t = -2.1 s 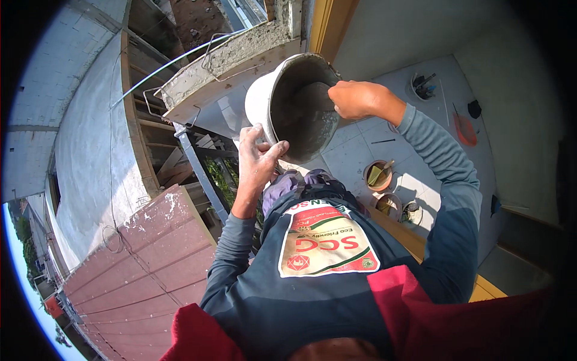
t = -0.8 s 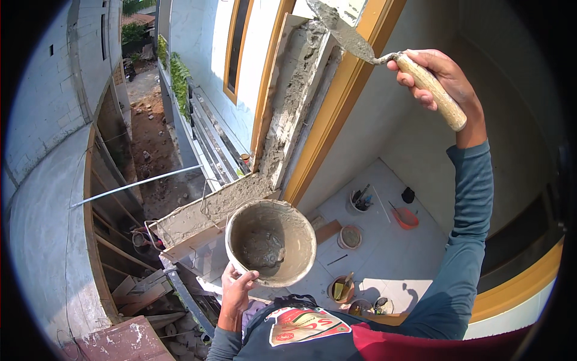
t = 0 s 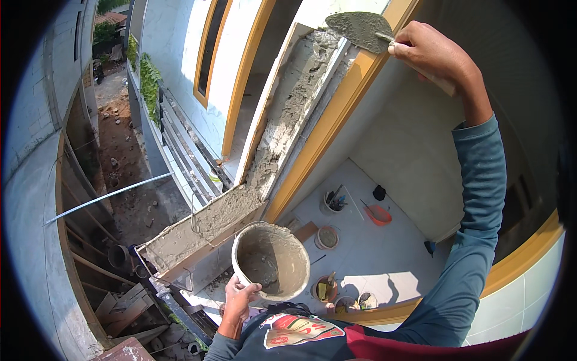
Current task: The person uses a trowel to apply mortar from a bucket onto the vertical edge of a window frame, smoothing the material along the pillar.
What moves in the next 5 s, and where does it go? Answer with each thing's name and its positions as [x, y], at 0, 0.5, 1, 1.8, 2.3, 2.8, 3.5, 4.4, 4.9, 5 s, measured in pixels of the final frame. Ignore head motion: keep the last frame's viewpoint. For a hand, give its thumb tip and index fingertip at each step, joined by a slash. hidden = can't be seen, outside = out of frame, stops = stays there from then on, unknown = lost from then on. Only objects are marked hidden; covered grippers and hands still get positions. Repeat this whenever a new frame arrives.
white plastic mortar bucket: [270, 262] [273, 264] [275, 264] [275, 267] [272, 268] [270, 271] [259, 274] [255, 273] [256, 268] [254, 266]
trowel with wooden handle: [386, 39] [378, 37] [384, 14] [373, 10] [381, 5] [369, 57] [309, 119] [315, 137] [305, 242] [285, 264]
left hand: [258, 286]/[252, 273] [260, 288]/[255, 273] [262, 288]/[257, 273] [263, 288]/[257, 277] [261, 289]/[256, 278] [260, 292]/[253, 282] [247, 296]/[243, 283] [242, 295]/[237, 283] [244, 292]/[238, 278] [244, 291]/[239, 278]
right hand: [393, 46]/[409, 58] [390, 40]/[408, 53] [406, 28]/[403, 18] [417, 22]/[401, 10] [415, 7]/[413, 1] [393, 85]/[397, 84] [292, 128]/[302, 132] [291, 149]/[303, 153] [300, 264]/[306, 254] [299, 278]/[299, 270]

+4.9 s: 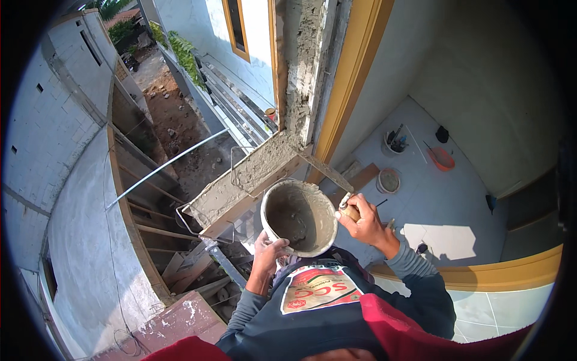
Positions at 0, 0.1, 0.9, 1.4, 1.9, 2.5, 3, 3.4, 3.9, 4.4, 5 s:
white plastic mortar bucket: [299, 218] [298, 216] [300, 221] [300, 220] [298, 221] [296, 221] [291, 231] stops
trowel with wooden handle: [346, 190] [329, 213] [329, 155] [318, 147] [334, 162] [310, 173] [301, 163] [293, 182] [307, 160] [289, 180] [297, 172]
left hand: [286, 243]/[281, 229] [286, 242]/[282, 228] [287, 245]/[283, 230] [287, 244]/[284, 231] [287, 244]/[283, 230] [286, 244]/[281, 230] [282, 253]/[277, 242] stops
right hand: [340, 215]/[347, 204] [342, 229]/[343, 220] [324, 167]/[330, 167] [314, 156]/[320, 157] [333, 180]/[337, 179] [313, 193]/[317, 185] [297, 188]/[304, 183] [296, 204]/[297, 196] [304, 186]/[308, 179] [293, 206]/[294, 197] [308, 169]/[307, 176]

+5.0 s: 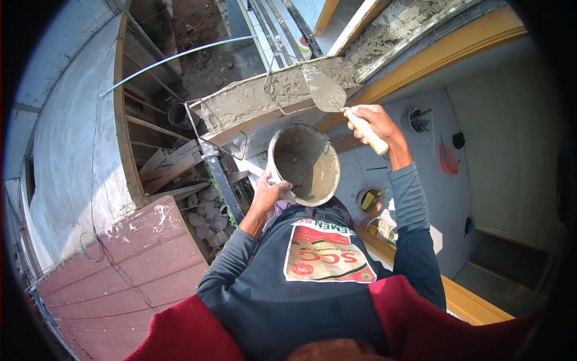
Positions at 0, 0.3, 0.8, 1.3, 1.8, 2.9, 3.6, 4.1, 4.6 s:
white plastic mortar bucket: [303, 165] [305, 163] [311, 164] [310, 162] [310, 161] [311, 160] [318, 161] [327, 173] [330, 161]
trowel with wooden handle: [341, 107] [329, 115] [413, 80] [436, 67] [478, 50] [484, 62] [355, 165] [349, 174] [386, 111]
left hand: [289, 186]/[284, 171] [290, 184]/[287, 170] [293, 183]/[290, 170] [291, 179]/[290, 165] [291, 179]/[290, 167] [290, 179]/[289, 165] [301, 182]/[296, 169] [313, 195]/[309, 181] [318, 183]/[312, 170]
right hand: [355, 110]/[348, 116] [347, 116]/[335, 122] [408, 96]/[404, 97] [446, 81]/[432, 83] [496, 75]/[477, 67] [482, 84]/[467, 75] [363, 182]/[362, 177] [357, 191]/[356, 189] [376, 133]/[375, 128]

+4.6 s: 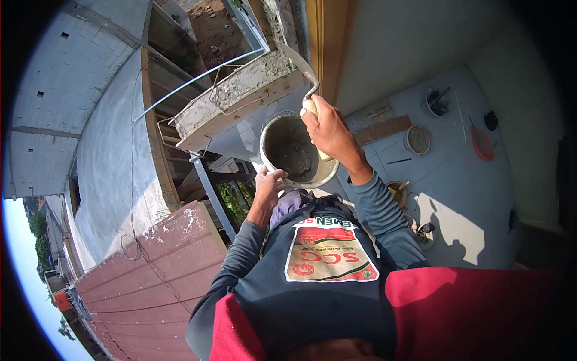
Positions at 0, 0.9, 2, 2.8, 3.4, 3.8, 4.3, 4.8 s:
white plastic mortar bucket: [297, 152] [311, 150] [305, 154] [302, 157] [301, 150] [299, 150] [303, 148] [323, 135]
trowel with wooden handle: [314, 85] [304, 78] [293, 89] [279, 107] [286, 93] [282, 102] [326, 130] [341, 143]
left hand: [285, 174]/[280, 163] [293, 165]/[295, 157] [290, 171]/[292, 160] [284, 166]/[287, 157] [282, 164]/[286, 154] [280, 159]/[283, 152] [280, 160]/[283, 151] [301, 153]/[304, 139]
right hand: [304, 111]/[311, 106] [296, 98]/[305, 94] [289, 112]/[296, 107] [290, 106]/[281, 117] [277, 121]/[279, 117] [280, 115]/[280, 123] [327, 149]/[333, 156] [346, 167]/[350, 170]

